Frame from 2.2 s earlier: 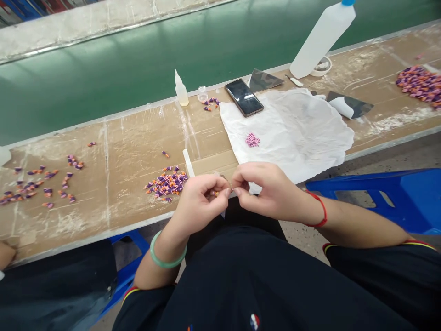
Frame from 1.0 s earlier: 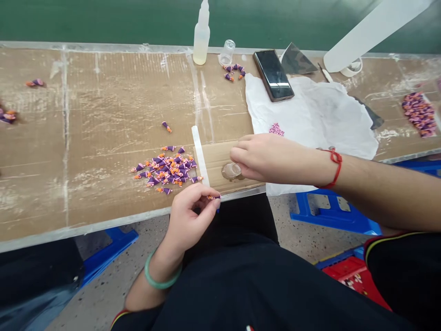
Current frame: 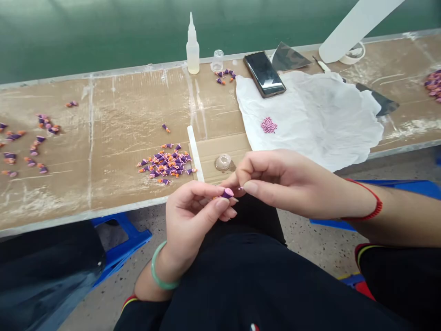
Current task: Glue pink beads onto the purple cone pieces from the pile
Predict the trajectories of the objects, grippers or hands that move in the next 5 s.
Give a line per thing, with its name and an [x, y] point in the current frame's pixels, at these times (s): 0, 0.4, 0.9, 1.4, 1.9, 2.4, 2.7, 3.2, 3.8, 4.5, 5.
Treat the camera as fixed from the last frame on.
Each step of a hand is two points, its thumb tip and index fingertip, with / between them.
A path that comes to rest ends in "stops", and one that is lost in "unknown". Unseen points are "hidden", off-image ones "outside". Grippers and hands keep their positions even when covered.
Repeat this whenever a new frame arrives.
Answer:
purple cone piece with orange tip: [227, 193] [256, 213] [259, 213] [253, 207] [251, 204] [263, 205] [258, 190] [190, 169] hidden hidden hidden
purple cone piece with orange tip: [166, 128] [166, 128] [166, 128] [166, 128] [166, 128] [166, 128] [166, 128] [166, 128] [164, 120] [206, 169] [238, 178]
tiny pink bead: [240, 188] [263, 209] [265, 210] [258, 207] [255, 204] [273, 203] [267, 189] hidden hidden hidden hidden
left hand: [231, 198]/[224, 195] [261, 222]/[251, 214] [263, 221]/[254, 217] [263, 218]/[249, 212] [257, 210]/[250, 208] [252, 204]/[266, 209] [261, 196]/[258, 193] [190, 161]/[186, 166] [167, 123]/[165, 122] [206, 166]/[203, 167] [240, 175]/[242, 180]
right hand: [240, 186]/[251, 195] [270, 206]/[282, 219] [272, 207]/[285, 221] [267, 202]/[272, 218] [265, 202]/[262, 214] [287, 201]/[284, 213] [275, 187]/[269, 196] [293, 145]/[285, 151] [317, 131]/[313, 137] [276, 134]/[273, 136] [276, 135]/[272, 140]

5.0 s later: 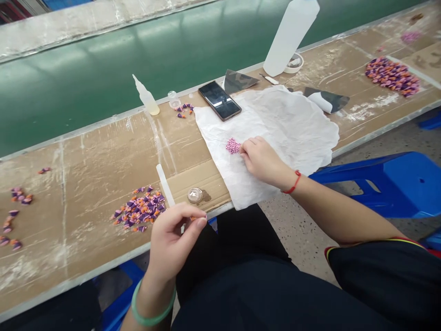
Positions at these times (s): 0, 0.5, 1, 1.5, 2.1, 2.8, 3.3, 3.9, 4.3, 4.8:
purple cone piece with orange tip: [202, 219] [219, 202] [213, 208] [200, 213] [186, 224] [183, 224] [169, 235] [176, 250] stops
tiny pink bead: hidden [228, 199] [225, 204] [217, 201] hidden hidden [183, 223] [186, 240] stops
left hand: [203, 215]/[206, 221] [226, 200]/[229, 208] [222, 207]/[220, 215] [202, 209]/[201, 211] [192, 225]/[188, 228] [192, 222]/[184, 227] [169, 241]/[172, 236] [179, 257]/[179, 247] [181, 258]/[179, 248] [181, 257]/[178, 252]
right hand: [243, 154]/[241, 159] [239, 194]/[231, 207] [231, 202]/[236, 208] [223, 198]/[228, 210] [199, 190]/[206, 192] [195, 191]/[204, 193] [183, 224]/[195, 226] [191, 238]/[200, 247] [194, 237]/[199, 249] [193, 237]/[195, 249]

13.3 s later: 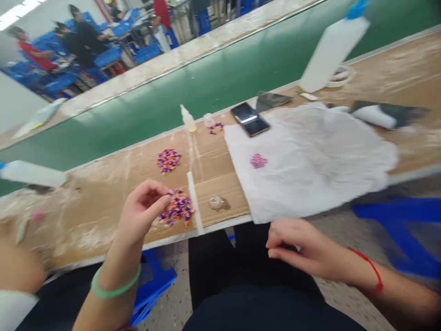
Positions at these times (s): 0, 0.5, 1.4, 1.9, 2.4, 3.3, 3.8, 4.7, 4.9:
purple cone piece with orange tip: [170, 193] [207, 237] [211, 236] [221, 238] [232, 240] [231, 249] [225, 252] [211, 260] [212, 259]
left hand: [172, 197]/[166, 198] [204, 234]/[203, 237] [208, 229]/[207, 236] unknown
right hand: [271, 248]/[277, 259] [270, 170]/[268, 171] [265, 169]/[264, 172] [259, 168]/[259, 168] [230, 216]/[234, 219] [238, 240]/[234, 246] [227, 245]/[227, 240] [215, 241]/[218, 248] [222, 249]/[226, 257]

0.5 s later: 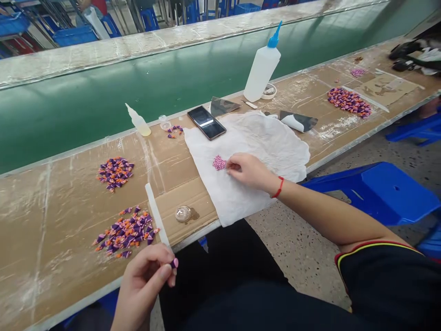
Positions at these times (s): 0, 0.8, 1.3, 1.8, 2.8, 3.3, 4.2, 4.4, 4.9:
purple cone piece with orange tip: [174, 264] [179, 259] [191, 258] [203, 257] [203, 267] [197, 276] [181, 299] stops
left hand: [170, 262]/[169, 265] [175, 254]/[175, 259] unknown
right hand: [230, 171]/[229, 173] [226, 171]/[226, 174] [221, 171]/[221, 171] [198, 230]/[203, 233] [209, 257]/[206, 266] [197, 270]/[198, 259] [183, 273]/[187, 280] [193, 279]/[198, 286] [193, 279]/[203, 286]

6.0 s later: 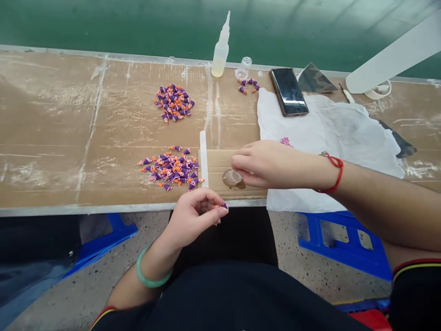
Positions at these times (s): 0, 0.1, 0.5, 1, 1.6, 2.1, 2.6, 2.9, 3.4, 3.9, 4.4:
purple cone piece with orange tip: [223, 207] [223, 206] [222, 205] [236, 207] [244, 221] [246, 225] [252, 226] [253, 228] [255, 239] [265, 242] hidden
tiny pink bead: hidden hidden hidden [250, 202] [252, 217] [254, 224] [253, 223] [253, 224] [264, 238] [275, 242] hidden
left hand: [231, 211]/[222, 210] [231, 210]/[222, 210] [233, 208]/[221, 208] [240, 214]/[230, 209] [244, 229]/[246, 227] [244, 231]/[250, 233] [255, 234]/[254, 234] [260, 237]/[255, 236] [249, 236]/[265, 248] [254, 232]/[268, 246] [158, 131]/[164, 132]
right hand: [237, 172]/[250, 175] [237, 173]/[250, 175] [238, 172]/[251, 174] [247, 199]/[258, 209] [256, 213]/[264, 229] [259, 218]/[266, 236] [260, 220]/[260, 236] [262, 222]/[266, 242] [283, 237]/[270, 252] [285, 243]/[283, 253] [297, 172]/[302, 178]

